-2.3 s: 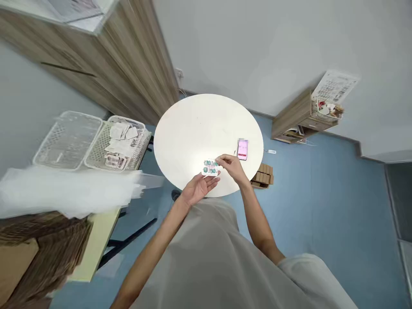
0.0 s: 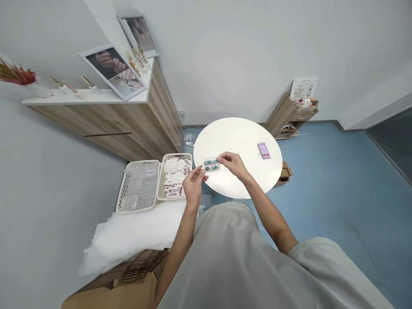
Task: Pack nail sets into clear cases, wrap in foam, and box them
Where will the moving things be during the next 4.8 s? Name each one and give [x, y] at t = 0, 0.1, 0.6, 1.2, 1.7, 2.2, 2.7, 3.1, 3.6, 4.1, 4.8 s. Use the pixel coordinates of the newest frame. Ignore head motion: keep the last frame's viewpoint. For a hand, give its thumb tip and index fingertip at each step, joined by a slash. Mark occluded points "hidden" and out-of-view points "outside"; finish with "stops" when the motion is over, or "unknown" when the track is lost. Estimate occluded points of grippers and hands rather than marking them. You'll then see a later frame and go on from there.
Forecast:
card of teal press-on nails: [212, 165] [210, 164] [211, 165] [217, 164] [218, 167] [226, 166] [225, 178] [226, 179] hidden hidden [226, 180]
left hand: [205, 168]/[202, 166] [202, 166]/[204, 167] [206, 163]/[206, 165] [212, 166]/[210, 166] [215, 165]/[211, 164] [226, 160]/[222, 161] [221, 174]/[218, 170] [208, 185]/[204, 181] [163, 203]/[159, 200] [138, 222]/[137, 219] [148, 211]/[147, 207]
right hand: [216, 157]/[218, 161] [217, 157]/[217, 161] [218, 165]/[215, 166] [224, 160]/[223, 161] [224, 174]/[223, 171] [235, 163]/[236, 162] [234, 175]/[233, 171] [225, 173]/[223, 169] [171, 183]/[171, 176] [150, 175]/[153, 171] [152, 172]/[155, 172]

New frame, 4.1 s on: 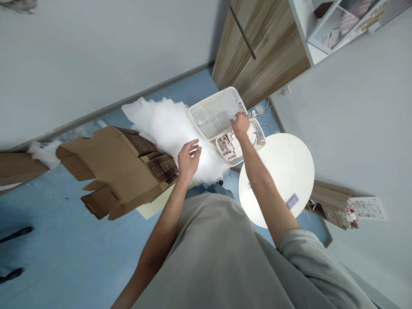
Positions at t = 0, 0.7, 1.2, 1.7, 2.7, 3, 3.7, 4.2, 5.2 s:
card of teal press-on nails: hidden [249, 183] [249, 183] [249, 183] [249, 183] [249, 183] [249, 183] [249, 183] [260, 192]
clear plastic hinged case: hidden [257, 130] [280, 182] [298, 218] [285, 220] [287, 224] [289, 219] [261, 200] [261, 198]
left hand: [200, 146]/[199, 141] [218, 154]/[218, 148] [283, 186]/[275, 177] [306, 219]/[295, 208] [288, 233]/[290, 215] [285, 232]/[289, 214] [289, 229]/[290, 209] [261, 204]/[260, 191] [261, 200]/[259, 192]
right hand: [230, 116]/[234, 115] [247, 129]/[246, 129] [287, 188]/[282, 181] [291, 224]/[309, 216] [280, 231]/[282, 215] [289, 235]/[284, 218] [299, 218]/[289, 218] [271, 190]/[268, 190] [266, 193]/[266, 191]

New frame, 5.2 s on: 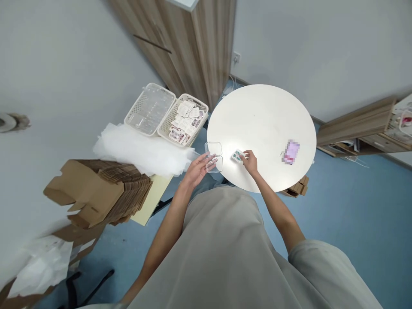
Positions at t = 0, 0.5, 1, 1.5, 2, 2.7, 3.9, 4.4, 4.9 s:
card of teal press-on nails: [238, 157] [261, 152] [244, 166] [245, 166] [244, 168] [249, 165] [235, 157] [221, 155] [222, 156]
clear plastic hinged case: [214, 158] [240, 153] [246, 158] [247, 159] [246, 160] [249, 165] [235, 156] [221, 155] [222, 156]
left hand: [210, 159]/[211, 154] [236, 155]/[238, 149] [242, 159]/[245, 153] [244, 160]/[247, 153] [242, 163]/[246, 157] [247, 157]/[251, 155] [232, 162]/[229, 154] [220, 157]/[217, 155] [211, 157]/[211, 154]
right hand: [241, 155]/[244, 154] [266, 153]/[270, 152] [251, 167]/[251, 164] [258, 160]/[258, 157] [261, 144]/[256, 147] [258, 181]/[255, 175] [240, 165]/[240, 169] [222, 162]/[223, 163] [222, 160]/[223, 161]

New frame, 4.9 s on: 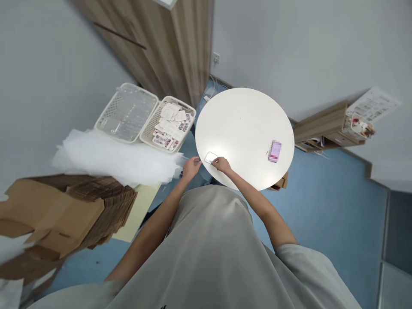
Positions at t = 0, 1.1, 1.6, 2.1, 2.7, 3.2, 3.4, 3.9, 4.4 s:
white foam wrapping sheet: hidden [110, 162] [111, 158] [197, 141] [240, 158] [245, 154] [246, 151] [246, 151] [242, 150]
left hand: [201, 161]/[200, 158] [125, 184]/[126, 180] [122, 156]/[135, 158] [204, 152]/[205, 154] [239, 156]/[235, 160] [253, 156]/[248, 160] [243, 151]/[235, 151] [245, 154]/[239, 156] unknown
right hand: [212, 163]/[213, 164] [130, 167]/[134, 168] [136, 153]/[144, 156] [207, 160]/[208, 159] [251, 163]/[248, 165] [245, 161]/[243, 156] [254, 156]/[248, 154] [255, 158]/[252, 158] [253, 160]/[250, 159]

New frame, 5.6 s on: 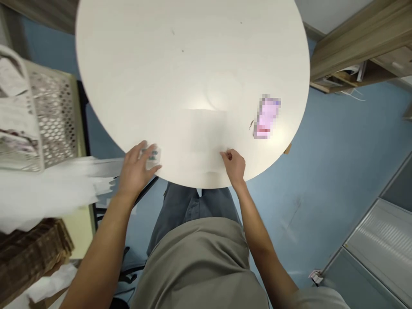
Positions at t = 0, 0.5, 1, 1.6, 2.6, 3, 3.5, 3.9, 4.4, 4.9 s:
card of teal press-on nails: [153, 156] [177, 162] [198, 161] [193, 162] hidden hidden hidden hidden hidden hidden
clear plastic hinged case: [153, 156] [177, 162] [198, 161] [193, 162] [198, 160] [198, 160] hidden hidden hidden hidden
white foam wrapping sheet: [202, 146] [203, 144] [205, 146] [196, 146] [194, 142] [194, 142] [194, 142] [194, 143] [188, 146] [188, 139]
left hand: [162, 163]/[156, 146] [182, 170]/[174, 151] [201, 167]/[196, 160] [193, 162]/[188, 151] [187, 158]/[187, 160] [186, 159]/[186, 161] [199, 170]/[204, 159] [199, 171]/[204, 155] [196, 166]/[195, 159] [186, 152]/[184, 152]
right hand: [222, 152]/[224, 157] [224, 154]/[229, 157] [227, 163]/[228, 166] [192, 168]/[195, 168] [205, 159]/[209, 157] [204, 159]/[206, 159] [203, 159]/[206, 159] [209, 157]/[207, 152] [203, 160]/[201, 156] [199, 147]/[203, 147]

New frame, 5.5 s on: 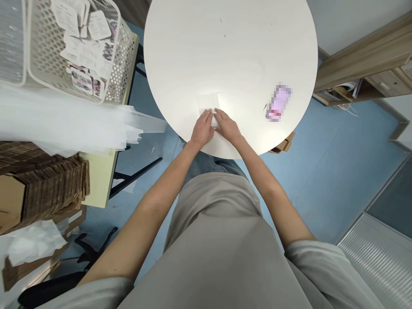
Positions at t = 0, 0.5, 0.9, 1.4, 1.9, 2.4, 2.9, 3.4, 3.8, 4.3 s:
white foam wrapping sheet: [210, 110] [211, 127] [210, 121] [209, 122] [212, 130] [190, 118] [174, 107] stops
left hand: [217, 125]/[216, 112] [209, 145]/[214, 131] [207, 126]/[205, 127] [205, 125]/[200, 120] [206, 127]/[203, 127] [186, 122]/[184, 115] [168, 111]/[167, 104] [127, 147]/[126, 138] [105, 189]/[102, 172] [5, 219]/outside
right hand: [212, 126]/[210, 114] [215, 144]/[213, 133] [215, 124]/[215, 117] [216, 121]/[214, 120] [216, 133]/[218, 135] [194, 124]/[196, 127] [178, 115]/[181, 117] [173, 137]/[176, 138] [159, 164]/[155, 159] [103, 192]/[94, 183]

